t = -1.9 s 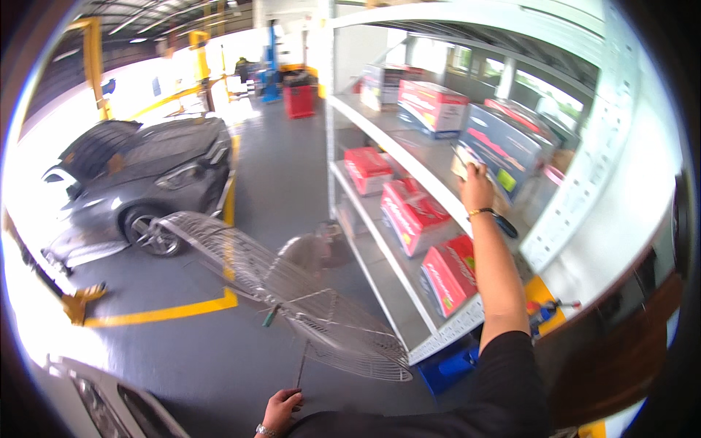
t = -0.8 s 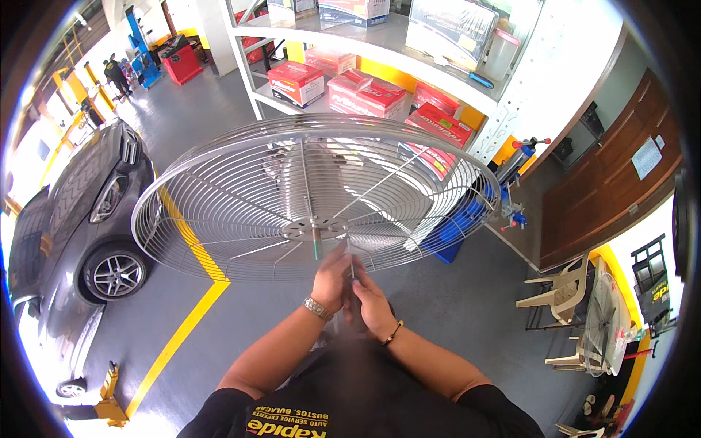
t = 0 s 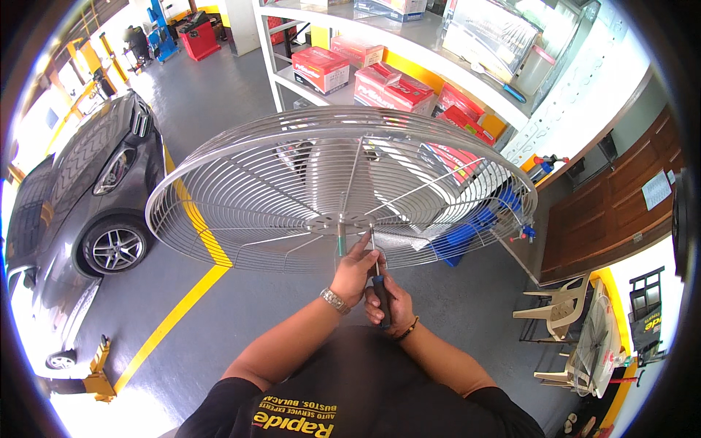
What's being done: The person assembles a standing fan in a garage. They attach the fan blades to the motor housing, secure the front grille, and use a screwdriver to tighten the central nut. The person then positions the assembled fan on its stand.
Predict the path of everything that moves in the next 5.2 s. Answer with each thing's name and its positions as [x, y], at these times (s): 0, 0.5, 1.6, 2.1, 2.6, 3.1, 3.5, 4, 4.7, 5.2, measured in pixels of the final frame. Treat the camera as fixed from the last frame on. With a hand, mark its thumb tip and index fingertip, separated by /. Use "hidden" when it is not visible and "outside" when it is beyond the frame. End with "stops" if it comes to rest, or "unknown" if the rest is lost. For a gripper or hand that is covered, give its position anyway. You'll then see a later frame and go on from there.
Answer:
left hand: [376, 254]/[370, 236] [377, 250]/[373, 237] [383, 270]/[382, 269] [338, 237]/[347, 253] [343, 239]/[347, 255] [303, 274]/[294, 260] [322, 38]/[319, 46] [329, 157]/[348, 150] [367, 164]/[370, 152] [369, 164]/[370, 150]
right hand: [389, 276]/[378, 258] [388, 276]/[372, 286] [387, 273]/[369, 288] [388, 272]/[371, 291] [385, 271]/[371, 293] [396, 288]/[374, 290] [382, 291]/[362, 292] [383, 291]/[362, 295] [378, 285]/[356, 296] [374, 287]/[380, 298]

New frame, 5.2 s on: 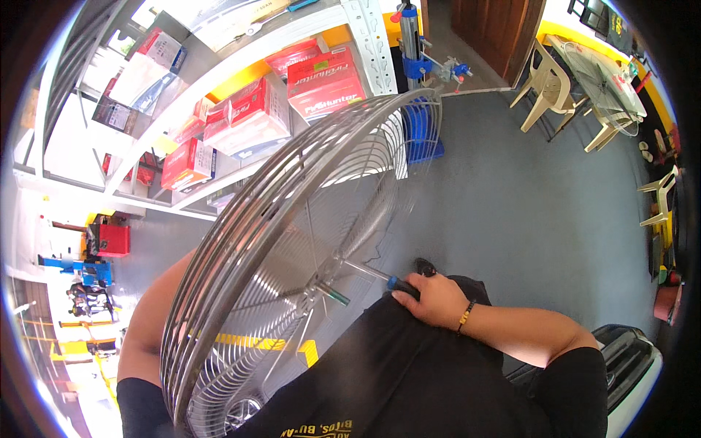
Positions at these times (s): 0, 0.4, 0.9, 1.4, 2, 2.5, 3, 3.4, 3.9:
screwdriver with black and blue handle: [392, 283] [393, 282] [398, 284] [393, 267] [385, 257] [371, 240] [373, 240] [371, 240] [375, 235]
left hand: [281, 210]/[271, 196] [271, 214]/[265, 202] outside/[148, 424] [385, 267]/[388, 262] [381, 263]/[382, 253] [378, 249]/[381, 247] [380, 246]/[374, 239] [398, 250]/[389, 241] [383, 234]/[383, 229]
right hand: [397, 290]/[412, 285] [413, 288]/[413, 282] [399, 286]/[398, 296] [396, 275]/[395, 275] [386, 240]/[377, 242] [369, 230]/[374, 231] [368, 238]/[372, 237] [363, 231]/[374, 236] [342, 222]/[353, 231]

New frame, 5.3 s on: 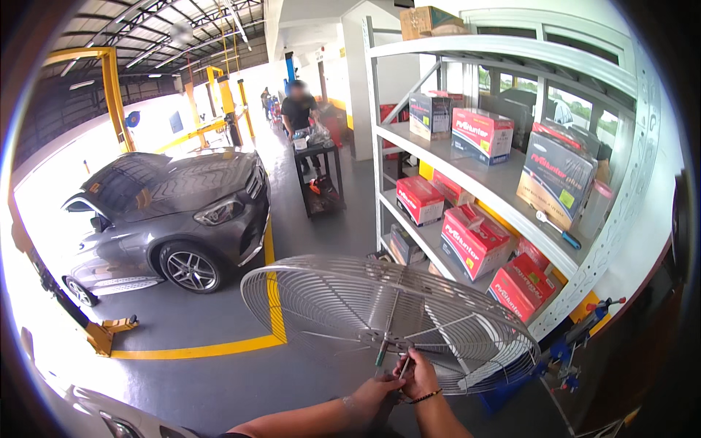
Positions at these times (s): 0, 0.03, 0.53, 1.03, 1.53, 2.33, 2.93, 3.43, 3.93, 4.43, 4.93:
screwdriver with black and blue handle: [396, 385] [397, 385] [387, 387] [366, 387] [351, 390] [333, 392] [343, 393] [364, 379] [386, 357] [382, 354] [405, 359]
standing fan with round wire grille: [389, 323] [389, 323] [389, 323] [391, 321] [389, 323] [396, 325] [394, 322] [374, 317] [381, 314] [371, 314] [375, 312]
left hand: [400, 378]/[404, 381] [401, 379]/[405, 381] [393, 384]/[391, 386] [373, 384]/[372, 383] [356, 386]/[354, 384] [339, 389]/[338, 389] [348, 392]/[346, 392] [365, 368]/[363, 372] [389, 344]/[383, 338] [383, 342]/[384, 340] [383, 334]/[392, 337]
right hand: [409, 351]/[406, 354] [411, 351]/[407, 355] [407, 351]/[403, 353] [411, 351]/[403, 353] [404, 350]/[401, 352] [410, 350]/[417, 355] [413, 353]/[420, 357] [396, 343]/[399, 340] [393, 344]/[390, 333] [401, 353]/[394, 332] [518, 388]/[499, 388]

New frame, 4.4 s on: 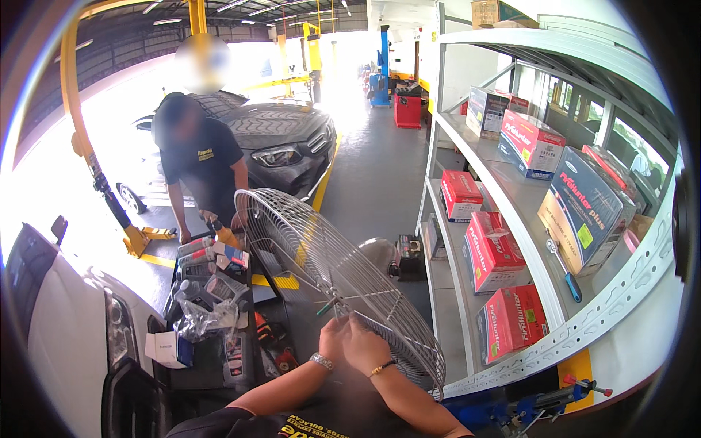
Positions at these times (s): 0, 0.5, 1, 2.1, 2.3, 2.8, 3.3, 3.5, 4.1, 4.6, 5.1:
screwdriver with black and blue handle: [342, 331] [359, 344] [359, 347] [312, 380] [294, 357] [308, 339] [300, 344] [296, 345] [300, 338] stops
standing fan with round wire grille: [342, 290] [343, 289] [345, 292] [349, 312] [349, 312] [354, 302] [353, 306] [355, 308] [356, 302] [356, 305] [359, 310]
left hand: [348, 320]/[350, 318] [349, 312]/[356, 319] [355, 319]/[353, 321] [289, 372]/[312, 372] [281, 332]/[288, 312] [318, 317]/[320, 298] [319, 319]/[325, 301] [318, 322]/[327, 306] [317, 318]/[324, 307] [257, 244]/[275, 239] [249, 257]/[279, 249]
right hand: [347, 336]/[354, 315] [367, 426]/[349, 412] [438, 387]/[428, 377] [537, 227]/[540, 227] [552, 226]/[556, 229] [552, 221]/[556, 218] [569, 271]/[573, 258] [539, 407]/[553, 391] [302, 339]/[284, 337] [311, 343]/[289, 341] [314, 345]/[288, 347]

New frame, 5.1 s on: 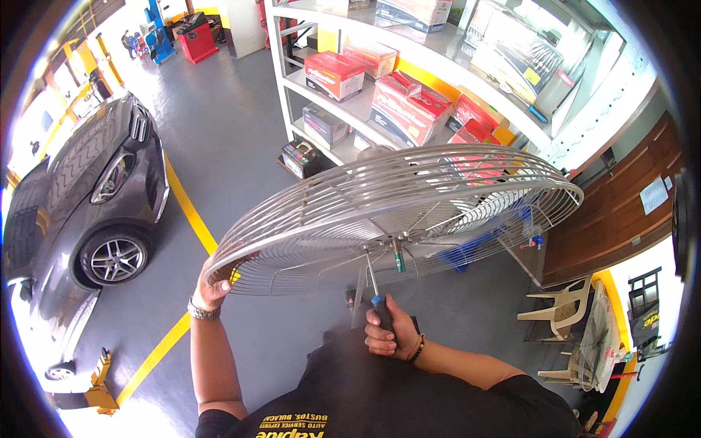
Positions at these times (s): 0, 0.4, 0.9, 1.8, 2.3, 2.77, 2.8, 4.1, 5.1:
screwdriver with black and blue handle: [378, 301] [381, 295] [373, 303] [369, 303] [377, 303] [385, 285] [386, 285] [377, 292] [384, 290]
left hand: [228, 289]/[240, 243] [238, 296]/[241, 246] [307, 322]/[290, 309] [366, 267]/[371, 266] [373, 252]/[379, 253] [376, 239]/[384, 246] stops
right hand: [389, 295]/[377, 323] [385, 292]/[374, 318] [377, 303]/[370, 313] [379, 302]/[363, 313] [384, 303]/[370, 308] [389, 296]/[372, 302] [390, 297]/[372, 303] [384, 303]/[371, 306] [391, 297]/[377, 304]

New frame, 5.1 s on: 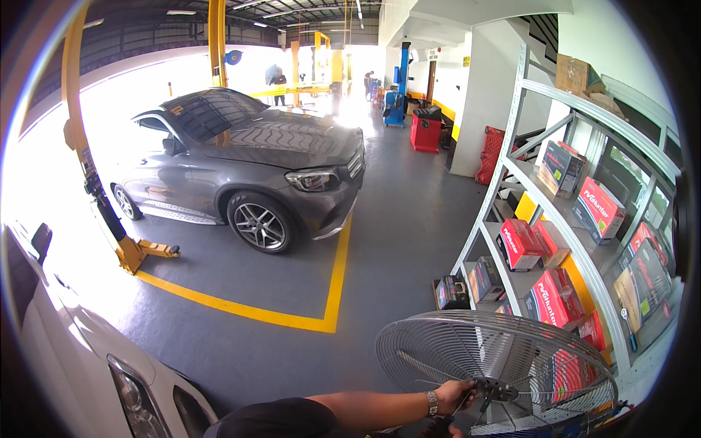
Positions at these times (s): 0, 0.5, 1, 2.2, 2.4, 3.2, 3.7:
screwdriver with black and blue handle: [450, 418] [454, 428] outside outside outside outside [355, 370]
left hand: [474, 381]/[476, 388] [475, 379]/[478, 388] [474, 385]/[474, 389] [472, 378]/[476, 384] [472, 376]/[475, 382] [387, 404]/[392, 406] [293, 310]/[300, 310]
right hand: [451, 425]/[437, 424] [451, 437]/outside outside outside outside outside [354, 383]/[362, 384]

